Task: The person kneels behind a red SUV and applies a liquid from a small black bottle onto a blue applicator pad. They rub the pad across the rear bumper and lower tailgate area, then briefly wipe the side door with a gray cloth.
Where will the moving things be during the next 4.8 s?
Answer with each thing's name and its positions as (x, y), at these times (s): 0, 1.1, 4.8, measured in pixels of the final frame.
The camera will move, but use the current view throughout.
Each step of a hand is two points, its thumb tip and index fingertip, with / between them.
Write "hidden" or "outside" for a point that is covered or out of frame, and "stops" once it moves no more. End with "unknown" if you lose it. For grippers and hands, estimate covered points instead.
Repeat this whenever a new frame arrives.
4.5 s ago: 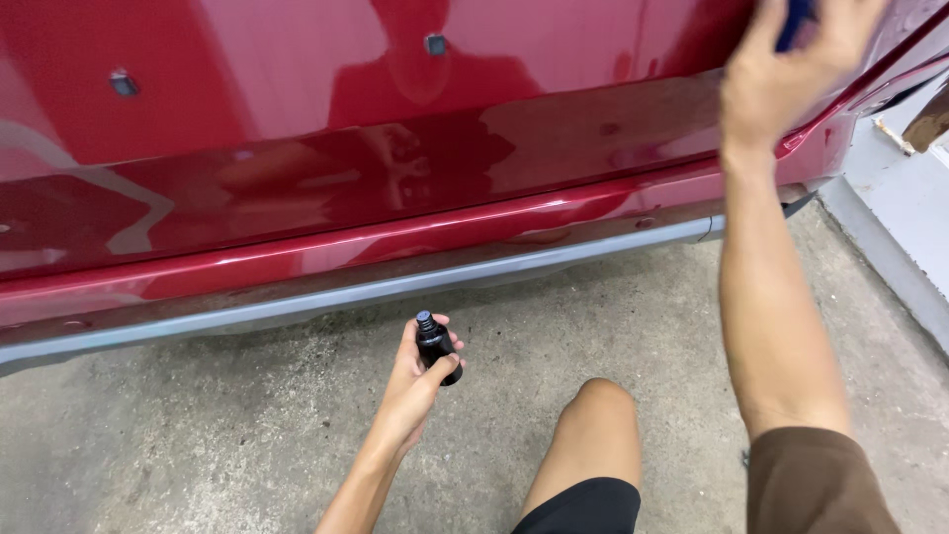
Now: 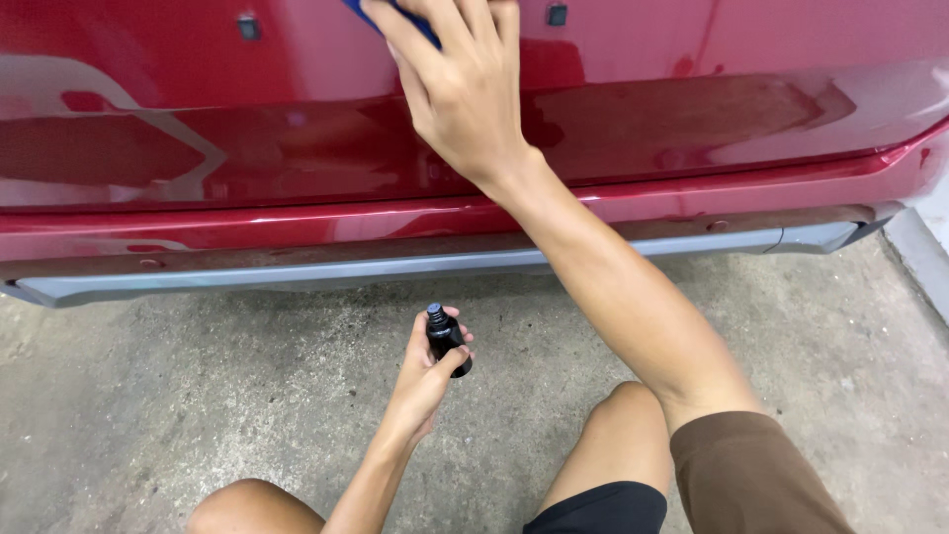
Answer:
small black bottle: (446, 340) (496, 337) (522, 329)
blue applicator pad: (397, 18) (825, 68) outside
left hand: (467, 353)/(455, 313) (514, 352)/(506, 313) (539, 342)/(532, 305)
right hand: (418, 42)/(397, 11) (802, 75)/(827, 56) outside

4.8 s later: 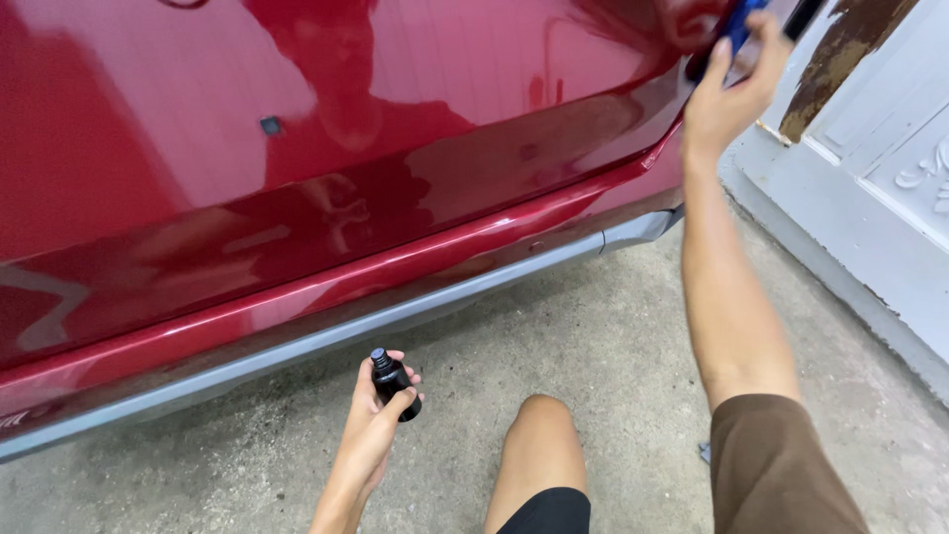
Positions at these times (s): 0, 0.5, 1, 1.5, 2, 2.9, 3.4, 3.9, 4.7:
small black bottle: (393, 383) (392, 388) (407, 385) (381, 406) (384, 406) (351, 433) (168, 489) (184, 473) (229, 464)
blue applicator pad: (740, 24) (733, 33) (725, 43) (410, 217) (597, 135) (423, 346) (257, 450) (255, 453) (291, 422)
left hand: (412, 391)/(399, 356) (412, 395)/(400, 360) (426, 394)/(414, 358) (402, 417)/(389, 379) (404, 415)/(393, 380) (364, 445)/(356, 403) (192, 498)/(163, 458) (175, 505)/(178, 448) (228, 486)/(227, 437)

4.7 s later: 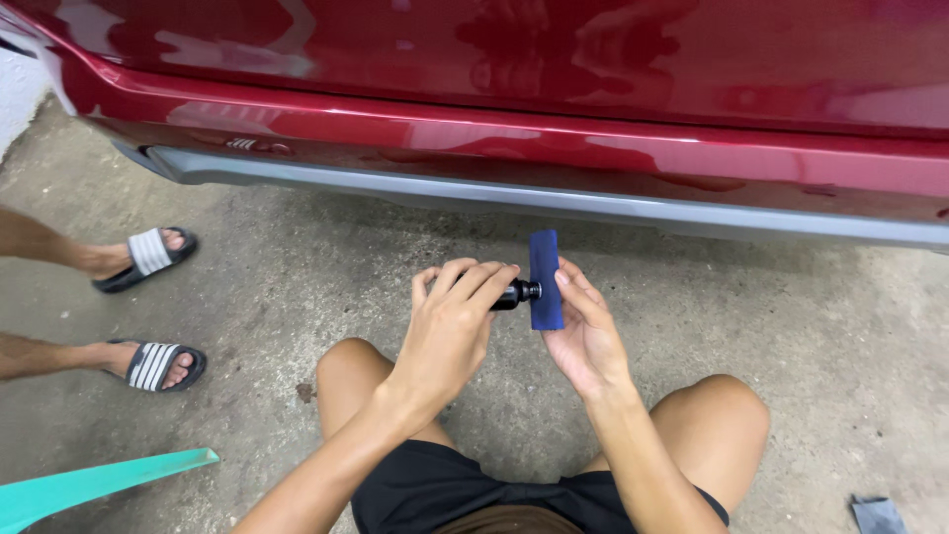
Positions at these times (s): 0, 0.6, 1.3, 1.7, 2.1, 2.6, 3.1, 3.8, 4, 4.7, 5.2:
small black bottle: (501, 295) (542, 318) (458, 331) (547, 332) (578, 338) (473, 338) (485, 333) (357, 339) (298, 357) (328, 336) (277, 361)
blue applicator pad: (546, 280) (905, 195) (482, 149) outside outside (538, 179) (886, 199) (288, 110) (184, 95) (511, 168) (200, 119)
left hand: (488, 314)/(512, 269) (559, 338)/(560, 297) (475, 349)/(475, 307) (563, 351)/(569, 308) (594, 360)/(602, 320) (489, 357)/(492, 319) (504, 350)/(505, 311) (378, 350)/(366, 313) (320, 366)/(304, 330) (346, 347)/(335, 310) (299, 369)/(284, 335)
right hand: (563, 275)/(552, 257) (888, 218)/(907, 190) (478, 178)/(473, 145) outside outside (532, 183)/(535, 172) (869, 194)/(895, 189) (301, 134)/(276, 110) (212, 121)/(172, 94) (502, 163)/(508, 156) (240, 131)/(192, 116)

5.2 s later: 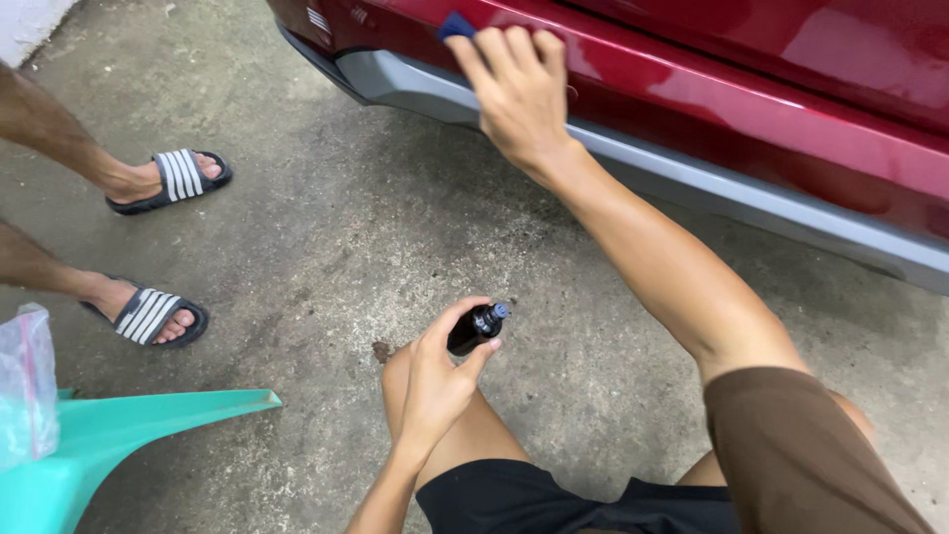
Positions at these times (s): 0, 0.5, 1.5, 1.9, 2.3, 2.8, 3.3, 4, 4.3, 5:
small black bottle: (474, 328) (478, 330) (660, 318) (793, 356) (845, 385) (829, 379) (739, 349) (510, 329) (474, 332) (568, 315)
blue applicator pad: (463, 36) (505, 81) (858, 154) outside outside outside (913, 206) (443, 66) (370, 16) (649, 56)
left hand: (497, 342)/(487, 301) (497, 344)/(489, 304) (675, 336)/(682, 297) (798, 380)/(818, 341) (853, 413)/(868, 376) (840, 404)/(854, 366) (754, 371)/(760, 329) (532, 344)/(521, 303) (498, 341)/(485, 302) (586, 330)/(581, 288)
right hand: (496, 62)/(460, 30) (523, 112)/(503, 82) (835, 177)/(868, 137) outside outside outside (904, 220)/(925, 211) (473, 102)/(457, 74) (401, 57)/(382, 23) (643, 92)/(640, 47)

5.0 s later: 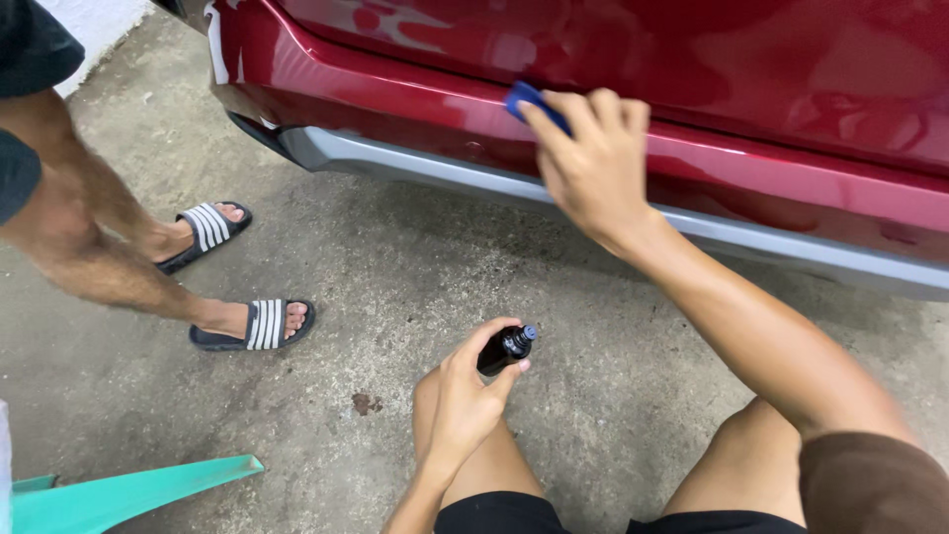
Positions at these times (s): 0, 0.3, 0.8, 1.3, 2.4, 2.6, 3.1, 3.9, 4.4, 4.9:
small black bottle: (506, 350) (469, 361) (540, 350) (665, 358) (705, 373) (747, 383) (728, 380) (651, 370) (679, 365) (562, 358)
blue applicator pad: (537, 110) (352, 58) (591, 119) outside outside outside outside (705, 204) outside (545, 158)
left hand: (525, 362)/(516, 322) (492, 373)/(479, 335) (558, 370)/(550, 329) (680, 379)/(683, 334) (719, 392)/(726, 352) (760, 405)/(771, 364) (744, 401)/(750, 360) (667, 389)/(670, 349) (698, 386)/(701, 344) (583, 374)/(574, 336)
right hand: (540, 140)/(525, 104) (377, 91)/(349, 49) (616, 149)/(586, 114) outside outside outside outside (700, 219)/(707, 210) outside (550, 188)/(541, 157)

